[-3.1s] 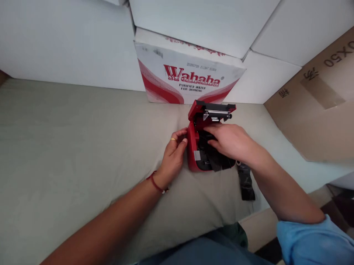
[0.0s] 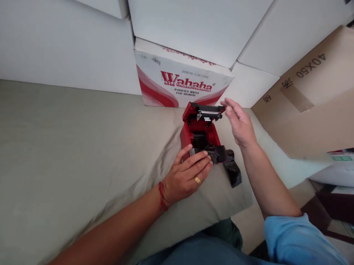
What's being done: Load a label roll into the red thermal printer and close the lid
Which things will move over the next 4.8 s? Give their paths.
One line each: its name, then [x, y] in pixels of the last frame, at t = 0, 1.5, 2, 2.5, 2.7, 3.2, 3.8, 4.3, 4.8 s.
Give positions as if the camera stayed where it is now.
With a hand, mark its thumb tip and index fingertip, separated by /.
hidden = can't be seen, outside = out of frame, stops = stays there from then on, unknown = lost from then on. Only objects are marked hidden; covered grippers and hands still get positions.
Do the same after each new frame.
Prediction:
red and black thermal printer: [201, 134] [205, 140] [206, 141] [204, 140] [205, 140] [204, 140] [205, 140] [205, 139] [204, 136]
black label roll with white core: [231, 163] [231, 163] [231, 163] [231, 163] [231, 163] [231, 163] [231, 159] [258, 159] [202, 136]
black label roll with white core: [199, 140] [209, 155] [210, 156] [202, 143] [202, 142] [240, 141] [221, 135] stops
left hand: [204, 170]/[218, 168] [194, 151]/[185, 120] [192, 152]/[183, 125] [193, 152]/[187, 129] [193, 151]/[187, 129] [192, 150]/[187, 130] [191, 150]/[187, 131] [191, 152]/[185, 133] [202, 175]/[213, 164]
right hand: [228, 107]/[223, 99] [227, 164]/[212, 159] [229, 167]/[217, 159] [216, 139]/[209, 139] [205, 140]/[199, 138] [240, 141]/[235, 139] [230, 156]/[225, 154] [258, 167]/[244, 158] [205, 136]/[197, 131]

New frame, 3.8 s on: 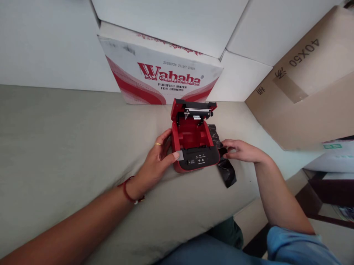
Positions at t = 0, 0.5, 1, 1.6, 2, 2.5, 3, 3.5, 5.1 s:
black label roll with white core: [223, 157] [249, 159] [191, 135] [188, 139] [198, 155] [196, 151] [196, 151] [201, 154] [194, 140]
left hand: [178, 152]/[174, 130] [178, 153]/[171, 133] [191, 179]/[202, 166] [191, 180]/[203, 170] [191, 181]/[202, 175] [171, 160]/[184, 143] [173, 156]/[184, 141] [172, 164]/[185, 155] [184, 169]/[189, 162]
right hand: [223, 154]/[218, 151] [250, 167]/[235, 157] [194, 134]/[186, 129] [225, 105]/[222, 93] [219, 134]/[207, 129] [215, 146]/[204, 141] [215, 147]/[204, 141] [220, 167]/[205, 157] [197, 132]/[192, 134]

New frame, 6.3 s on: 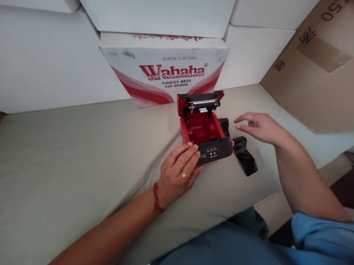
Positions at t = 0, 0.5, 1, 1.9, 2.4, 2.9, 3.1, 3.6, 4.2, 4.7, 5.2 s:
black label roll with white core: [224, 125] [256, 128] [203, 132] [200, 134] [212, 149] [207, 143] [207, 143] [211, 152] [209, 153] [205, 136] [200, 139]
left hand: [199, 165]/[202, 154] [199, 165]/[204, 153] [202, 172]/[206, 157] [201, 170]/[211, 162] [202, 173]/[213, 166] [183, 151]/[196, 141] [184, 150]/[195, 142] [184, 161]/[195, 151] [185, 167]/[197, 152] [181, 165]/[191, 152] [170, 150]/[176, 152]
right hand: [233, 128]/[230, 124] [259, 129]/[248, 125] [203, 133]/[196, 127] [221, 93]/[209, 88] [223, 137]/[211, 135] [223, 143]/[214, 137] [221, 145]/[214, 139] [229, 159]/[218, 156] [226, 158]/[218, 157] [230, 150]/[220, 155] [202, 130]/[202, 135]

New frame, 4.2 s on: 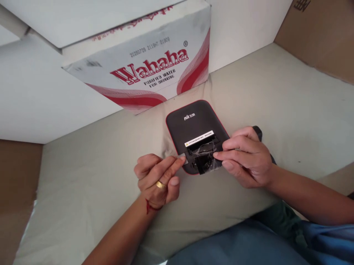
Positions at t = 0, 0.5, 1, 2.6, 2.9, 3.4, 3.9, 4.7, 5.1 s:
red and black thermal printer: [196, 135] [191, 128] [199, 126] [199, 126] [199, 126] [199, 126] [199, 127] [196, 135] [195, 135]
black label roll with white core: [257, 135] [257, 135] [257, 135] hidden [199, 129] [195, 133] [203, 150] stops
black label roll with white core: [205, 156] [196, 136] [199, 135] [231, 175] stops
left hand: [175, 177]/[188, 158] [172, 175]/[184, 157] [171, 152]/[177, 153] [172, 152]/[177, 152] [173, 157]/[173, 149] [199, 173]/[204, 161] [199, 174]/[207, 167] [185, 177]/[192, 161] [173, 159]/[185, 143]
right hand: [225, 160]/[214, 159] [227, 153]/[217, 158] [200, 125]/[200, 131] unknown

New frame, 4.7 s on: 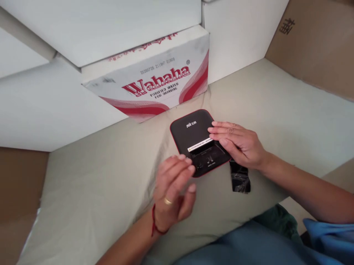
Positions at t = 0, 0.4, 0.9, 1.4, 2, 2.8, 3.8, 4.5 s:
black label roll with white core: [205, 155] [205, 155] [205, 158] [207, 157] [198, 141] [264, 133] [267, 158] [267, 158]
black label roll with white core: [240, 175] [240, 175] [240, 175] [240, 175] [240, 175] [240, 175] [205, 135] [193, 139]
left hand: [190, 179]/[197, 165] [178, 164]/[189, 148] [178, 174]/[187, 161] [174, 186]/[192, 163] [164, 166]/[175, 156] [173, 156]/[179, 158] [173, 155]/[179, 154] [195, 181]/[208, 171]
right hand: [222, 140]/[208, 138] [224, 148]/[209, 139] [231, 170]/[214, 161] [229, 170]/[213, 163] [201, 132]/[200, 136] [249, 127]/[245, 119] [214, 136]/[206, 124] [193, 131]/[186, 128]

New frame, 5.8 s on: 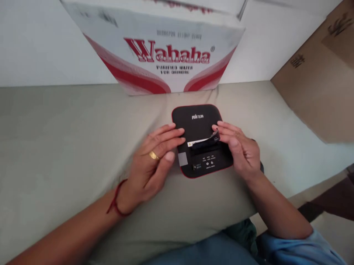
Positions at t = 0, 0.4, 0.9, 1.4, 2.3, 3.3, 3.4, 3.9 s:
red and black thermal printer: [202, 140] [200, 138] [201, 139] [195, 136] [202, 134] [202, 134] [202, 134] [199, 131]
black label roll with white core: [262, 167] [262, 167] [262, 167] [262, 167] [262, 167] [272, 165] [227, 145] [196, 129]
black label roll with white core: [205, 144] [207, 161] [207, 164] [197, 143] hidden [221, 186] stops
left hand: [169, 155]/[187, 144] [175, 169]/[185, 162] [164, 178]/[189, 164] [156, 157]/[183, 154] [166, 153]/[170, 157] [166, 151]/[173, 155] [165, 149]/[173, 151] [194, 179]/[206, 167]
right hand: [229, 140]/[210, 137] [236, 169]/[210, 160] [232, 174]/[209, 161] [207, 134]/[201, 137] unknown

